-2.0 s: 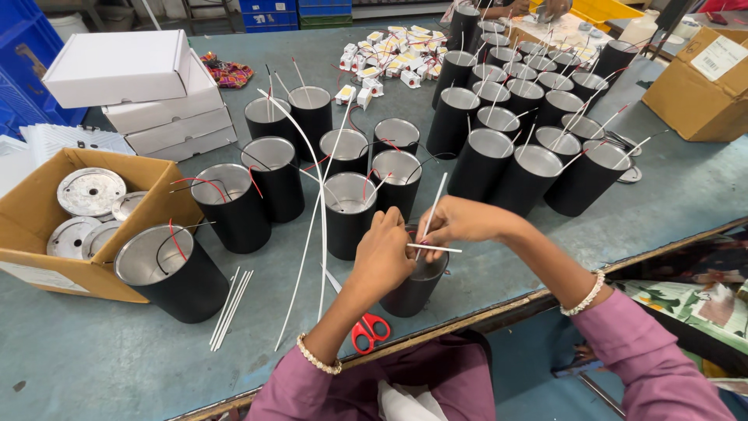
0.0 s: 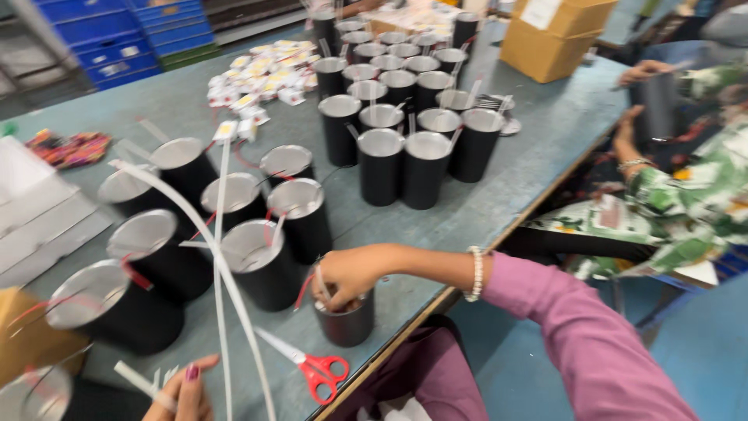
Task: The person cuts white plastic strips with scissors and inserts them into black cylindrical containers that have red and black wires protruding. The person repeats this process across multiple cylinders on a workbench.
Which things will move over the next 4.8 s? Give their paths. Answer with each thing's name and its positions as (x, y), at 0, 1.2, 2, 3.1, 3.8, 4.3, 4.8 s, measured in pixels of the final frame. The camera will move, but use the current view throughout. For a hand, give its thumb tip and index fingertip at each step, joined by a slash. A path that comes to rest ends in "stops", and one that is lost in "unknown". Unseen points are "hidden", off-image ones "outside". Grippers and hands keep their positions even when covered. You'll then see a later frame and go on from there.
short white plastic strip: (321, 284) (298, 312) stops
short white plastic strip: hidden (226, 310) (227, 313) (207, 301) (332, 214) (345, 199) (321, 262)
right hand: (331, 310)/(337, 306) (293, 278)/(289, 281) (291, 283)/(286, 283) (293, 286)/(274, 280) (324, 246)/(315, 247) (330, 247)/(326, 244) (338, 278)/(332, 275)

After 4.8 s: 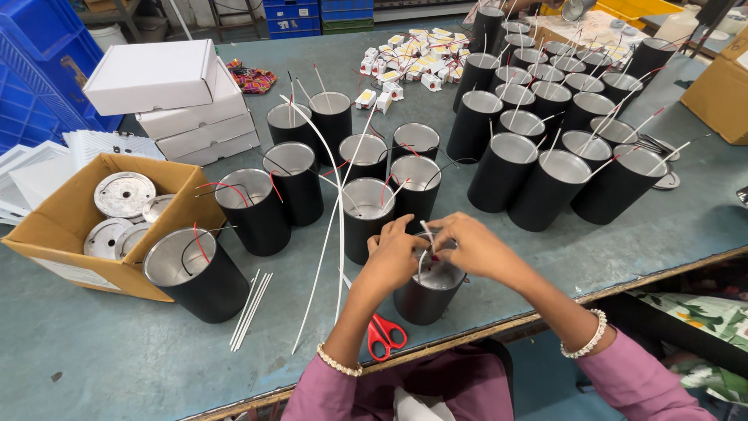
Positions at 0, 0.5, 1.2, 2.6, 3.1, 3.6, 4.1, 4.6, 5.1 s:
black cylinder with wires: (428, 287) (428, 287) (428, 278) (590, 214) (584, 221) (569, 234) (583, 222) stops
black cylinder with wires: (198, 276) (198, 276) (198, 276) (421, 282) stops
short white plastic strip: (429, 235) (435, 246) (627, 196) stops
left hand: (418, 262)/(428, 251) (411, 249)/(426, 238) (189, 285)/(64, 302) (448, 303)/(378, 227) (364, 282)/(339, 254) (242, 322)/(233, 324) (239, 320)/(233, 325) (240, 317)/(234, 312) (294, 263)/(297, 252)
right hand: (439, 256)/(434, 251) (437, 264)/(432, 243) (425, 312)/(456, 232) (558, 254)/(604, 243) (568, 265)/(607, 249) (568, 267)/(600, 245) (515, 281)/(536, 263) (508, 281)/(524, 261) (462, 283)/(459, 259)

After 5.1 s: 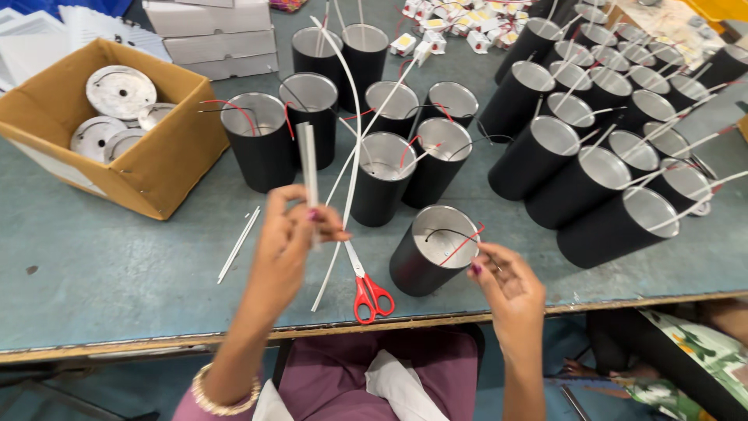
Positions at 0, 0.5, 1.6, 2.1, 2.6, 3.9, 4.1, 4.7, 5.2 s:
short white plastic strip: (311, 175) (404, 171) (404, 177) (499, 165) (524, 191) (491, 198) (498, 196) (496, 202) (481, 208)
short white plastic strip: (305, 175) (399, 173) (398, 174) (462, 189) (434, 184) (436, 179) (451, 174) (462, 177) (468, 176)
left hand: (310, 210)/(314, 199) (412, 189)/(419, 176) (410, 189)/(412, 178) (451, 214)/(453, 208) (442, 200)/(445, 204) (439, 200)/(439, 205) (445, 206)/(439, 204) (463, 227)/(442, 209) (460, 221)/(444, 203)
right hand: (479, 269)/(482, 244) (456, 232)/(457, 221) (450, 234)/(449, 229) (462, 226)/(458, 212) (478, 213)/(474, 203) (461, 216)/(462, 216) (467, 217)/(465, 215) (466, 223)/(465, 219) (458, 227)/(461, 221)

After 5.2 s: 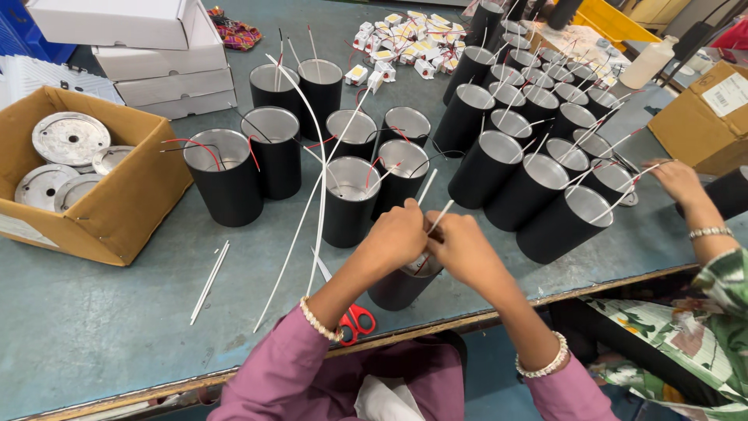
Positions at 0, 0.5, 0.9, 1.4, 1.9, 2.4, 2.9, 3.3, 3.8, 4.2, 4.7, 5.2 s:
short white plastic strip: (441, 218) (394, 230) (423, 224) stops
short white plastic strip: (425, 189) (340, 197) (321, 201) (384, 218) (370, 208) (365, 208) (364, 210) (373, 215) (451, 186) (485, 186) (498, 198) (480, 194)
left hand: (424, 233)/(407, 217) (352, 209)/(361, 210) (341, 215)/(355, 227) (417, 247)/(421, 242) (404, 224)/(406, 218) (401, 225)/(404, 219) (404, 227)/(406, 220) (424, 228)/(420, 227) (435, 225)/(439, 211) (419, 249)/(415, 240) (415, 265)/(422, 255) (426, 262)/(428, 251)
right hand: (423, 238)/(425, 232) (409, 244)/(400, 244) (433, 241)/(442, 222) (473, 260)/(471, 250) (430, 258)/(425, 249) (425, 250)/(420, 243) (425, 246)/(423, 240) (425, 243)/(425, 234) (431, 235)/(432, 221) (459, 228)/(457, 223) (471, 221)/(464, 216) (452, 229)/(453, 233)

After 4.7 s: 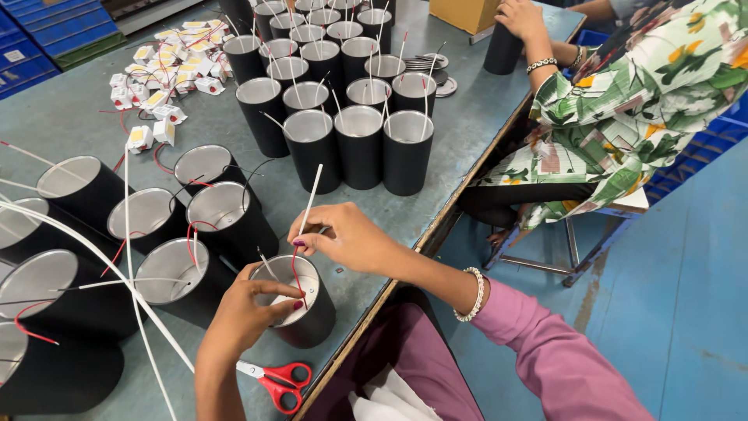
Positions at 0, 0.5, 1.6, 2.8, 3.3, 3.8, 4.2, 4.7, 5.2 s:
short white plastic strip: (310, 202) (287, 214) (260, 223) (293, 239) (294, 248) (301, 252) (310, 244) (299, 274) (295, 278)
left hand: (295, 305)/(297, 290) (299, 298)/(295, 287) (289, 294)/(287, 279) (290, 318)/(287, 312) (291, 320)/(289, 312) (297, 309)/(293, 291) (293, 309)/(288, 295) stops
right hand: (300, 242)/(293, 239) (283, 267)/(290, 266) (272, 270)/(285, 266) (286, 283)/(284, 284) (286, 297)/(290, 289) (294, 292)/(292, 288) (290, 290)/(293, 286) (291, 310)/(289, 305) (288, 307)/(290, 301)

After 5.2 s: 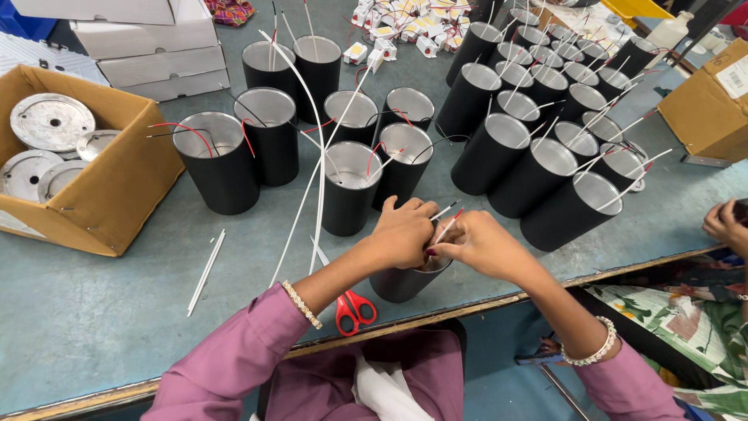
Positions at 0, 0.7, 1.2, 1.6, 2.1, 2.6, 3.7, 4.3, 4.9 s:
black cylinder with wires: (409, 264) (409, 264) (409, 260) (458, 222) (499, 206) stops
short white plastic strip: (443, 235) (441, 240) (538, 186) stops
pair of long white plastic strips: (321, 163) (321, 163) (321, 163) (326, 157) (213, 199) (238, 212) (296, 206) (288, 210) (302, 196)
bunch of short white plastic strips: (207, 271) (207, 271) (207, 271) (207, 271) (207, 271) (206, 263) (325, 299) (320, 309) (315, 275)
left hand: (425, 256)/(422, 247) (418, 252)/(425, 237) (339, 244)/(327, 216) (321, 236)/(308, 217) (199, 268)/(181, 269) (219, 280)/(204, 282) (302, 262)/(326, 246) (297, 253)/(321, 236) (307, 285)/(311, 268)
right hand: (435, 251)/(437, 249) (456, 230)/(442, 226) (385, 294)/(447, 248) (428, 245)/(496, 226) (526, 270)/(528, 268) (461, 269)/(457, 260) (335, 324)/(326, 329) (329, 335)/(319, 345) (313, 306)/(308, 303)

